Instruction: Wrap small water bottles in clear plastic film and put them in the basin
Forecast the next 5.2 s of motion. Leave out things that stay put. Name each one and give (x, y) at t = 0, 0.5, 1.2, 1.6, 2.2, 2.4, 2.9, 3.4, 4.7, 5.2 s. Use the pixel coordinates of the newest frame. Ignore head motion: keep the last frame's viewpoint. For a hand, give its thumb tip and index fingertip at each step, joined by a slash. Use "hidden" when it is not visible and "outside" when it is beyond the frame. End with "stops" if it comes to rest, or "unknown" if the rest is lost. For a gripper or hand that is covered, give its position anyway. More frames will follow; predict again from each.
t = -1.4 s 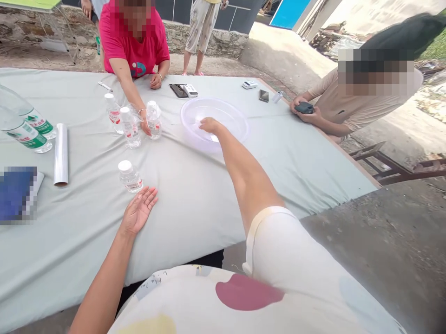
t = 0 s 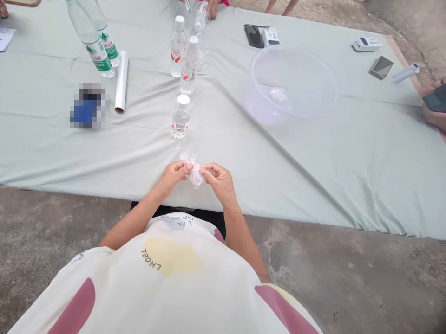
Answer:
small water bottle with red label: (180, 118) (180, 118) (180, 118) (180, 118) (180, 118) (180, 118) (180, 118) (180, 118) (180, 118) (188, 146)
piece of clear plastic film: (192, 170) (180, 158) (195, 153) (196, 161) (202, 167) (203, 167) (207, 166) (204, 160) (185, 161) (185, 161)
left hand: (191, 162)/(192, 168) (155, 144)/(160, 147) (195, 166)/(195, 161) (175, 158)/(171, 161) (171, 172)/(178, 177) (172, 174)/(181, 175) (176, 185)/(183, 173) (174, 186)/(185, 183) (172, 204)/(187, 168) (175, 203)/(184, 164)
right hand: (201, 169)/(201, 172) (218, 166)/(221, 174) (198, 161)/(193, 163) (221, 158)/(220, 158) (227, 167)/(223, 164) (224, 174)/(224, 158) (229, 147)/(229, 150) (239, 146)/(239, 134) (189, 137)/(186, 116) unknown

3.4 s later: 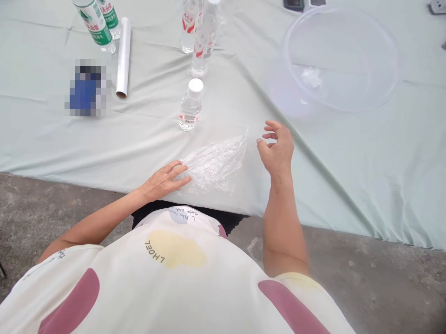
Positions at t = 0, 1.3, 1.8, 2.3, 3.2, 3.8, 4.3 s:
small water bottle with red label: (191, 105) (191, 105) (197, 139) (204, 174) (180, 162) (180, 161) (188, 157)
piece of clear plastic film: (215, 163) (192, 163) (192, 163) (192, 163) (192, 163) (186, 163) (204, 161)
left hand: (178, 183)/(190, 180) (176, 200)/(193, 163) (179, 199)/(190, 158) (181, 198)/(186, 156) (173, 190)/(172, 155) (160, 190)/(160, 194) (188, 189)/(192, 193)
right hand: (255, 142)/(257, 127) (197, 129)/(195, 103) unknown

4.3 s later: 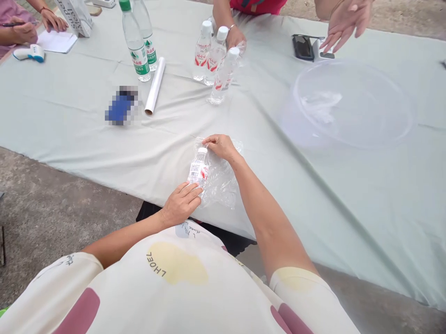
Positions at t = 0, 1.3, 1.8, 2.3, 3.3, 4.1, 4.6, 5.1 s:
small water bottle with red label: (199, 171) (213, 173) (225, 175) (243, 184) (231, 187) (251, 66) stops
piece of clear plastic film: (215, 174) (228, 175) (231, 174) (245, 182) (235, 184) (251, 65) stops
piece of clear plastic film: hidden hidden hidden hidden hidden hidden (313, 98) (348, 91)
left hand: (195, 200)/(199, 205) (221, 199)/(222, 204) (241, 212)/(246, 214) unknown
right hand: (208, 146)/(201, 146) (211, 158)/(219, 154) (233, 158)/(234, 146) (236, 162)/(238, 156) (256, 177)/(250, 181) (269, 21)/(261, 36) (348, 43)/(345, 43) (350, 83)/(346, 91)

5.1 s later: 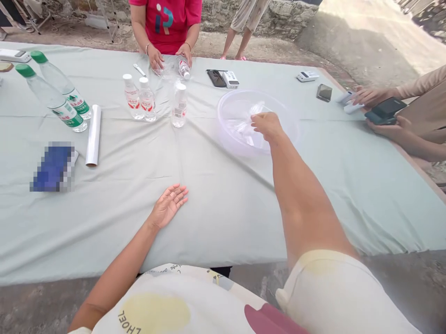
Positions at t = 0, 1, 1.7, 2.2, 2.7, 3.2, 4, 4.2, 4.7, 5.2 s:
small water bottle with red label: (147, 100) (147, 100) (147, 100) (147, 100) (147, 100) (147, 100) (166, 188) (164, 194) (158, 198) (157, 206)
piece of clear plastic film: (251, 121) (170, 224) (156, 220) (183, 222) (173, 232) (162, 201) (162, 201) (162, 201) (171, 211) (179, 196)
left hand: (175, 192)/(178, 186) (163, 208)/(161, 207) (156, 220)/(162, 213) (182, 255)/(186, 223) (184, 263)/(186, 221) (188, 253)/(184, 210) (185, 250)/(184, 210) (185, 252)/(184, 215) (151, 233)/(154, 229) (140, 173)/(141, 176)
right hand: (251, 112)/(251, 118) (188, 207)/(186, 208) (187, 204)/(179, 198) (210, 174)/(207, 171) (170, 210)/(167, 209) (147, 123)/(154, 116) (164, 180)/(169, 192) (162, 184)/(168, 194) (155, 192)/(170, 195) (153, 198)/(170, 200)

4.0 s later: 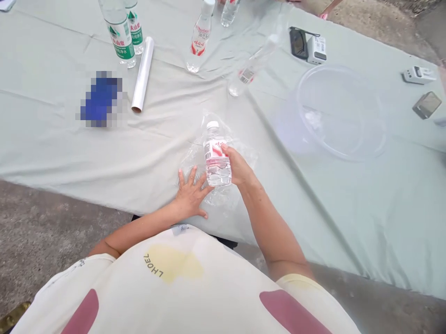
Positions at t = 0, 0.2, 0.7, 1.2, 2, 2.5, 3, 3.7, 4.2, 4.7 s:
small water bottle with red label: (217, 155) (208, 161) (200, 162) (198, 169) (200, 165) (206, 170) (211, 168) (238, 182) (253, 190) (296, 196)
piece of clear plastic film: (220, 165) (220, 165) (224, 179) (217, 167) (228, 176) (230, 177) (234, 176) (248, 184) (255, 191) (310, 192)
left hand: (206, 217)/(216, 183) (206, 219)/(214, 187) (187, 193)/(189, 191) (183, 132)/(183, 136) (187, 192)/(182, 199) (204, 195)/(205, 197) (210, 201)/(214, 202) (247, 235)/(261, 218) (239, 234)/(241, 229) (226, 179)/(235, 188)
right hand: (217, 146)/(212, 160) (209, 150)/(209, 162) (198, 156)/(211, 164) (196, 161)/(210, 168) (199, 167)/(208, 156) (212, 162)/(209, 151) (209, 167)/(211, 150) (243, 168)/(243, 157) (263, 176)/(272, 171) (296, 203)/(350, 182)

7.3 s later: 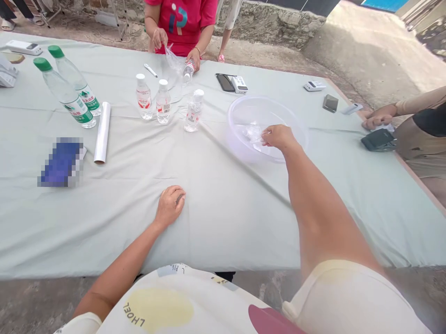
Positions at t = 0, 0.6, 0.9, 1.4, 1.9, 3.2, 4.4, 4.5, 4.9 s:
small water bottle with red label: (163, 102) (163, 102) (163, 102) (163, 102) (163, 102) (163, 102) (178, 136) (192, 192) (169, 196)
piece of clear plastic film: (256, 137) (206, 232) (187, 231) (191, 268) (173, 236) (185, 192) (175, 207) stops
left hand: (181, 197)/(186, 196) (201, 214)/(196, 215) (167, 202)/(160, 205) (166, 235)/(157, 204) (152, 208)/(146, 210) (164, 194)/(169, 187) (169, 207)/(164, 180) (168, 207)/(162, 179) (167, 207)/(160, 178)
right hand: (262, 139)/(257, 138) (218, 222)/(212, 214) (233, 231)/(233, 226) (195, 239)/(191, 230) (203, 204)/(203, 202) (213, 185)/(214, 177) (178, 135)/(173, 137) (183, 174)/(181, 180) (163, 190)/(168, 189)

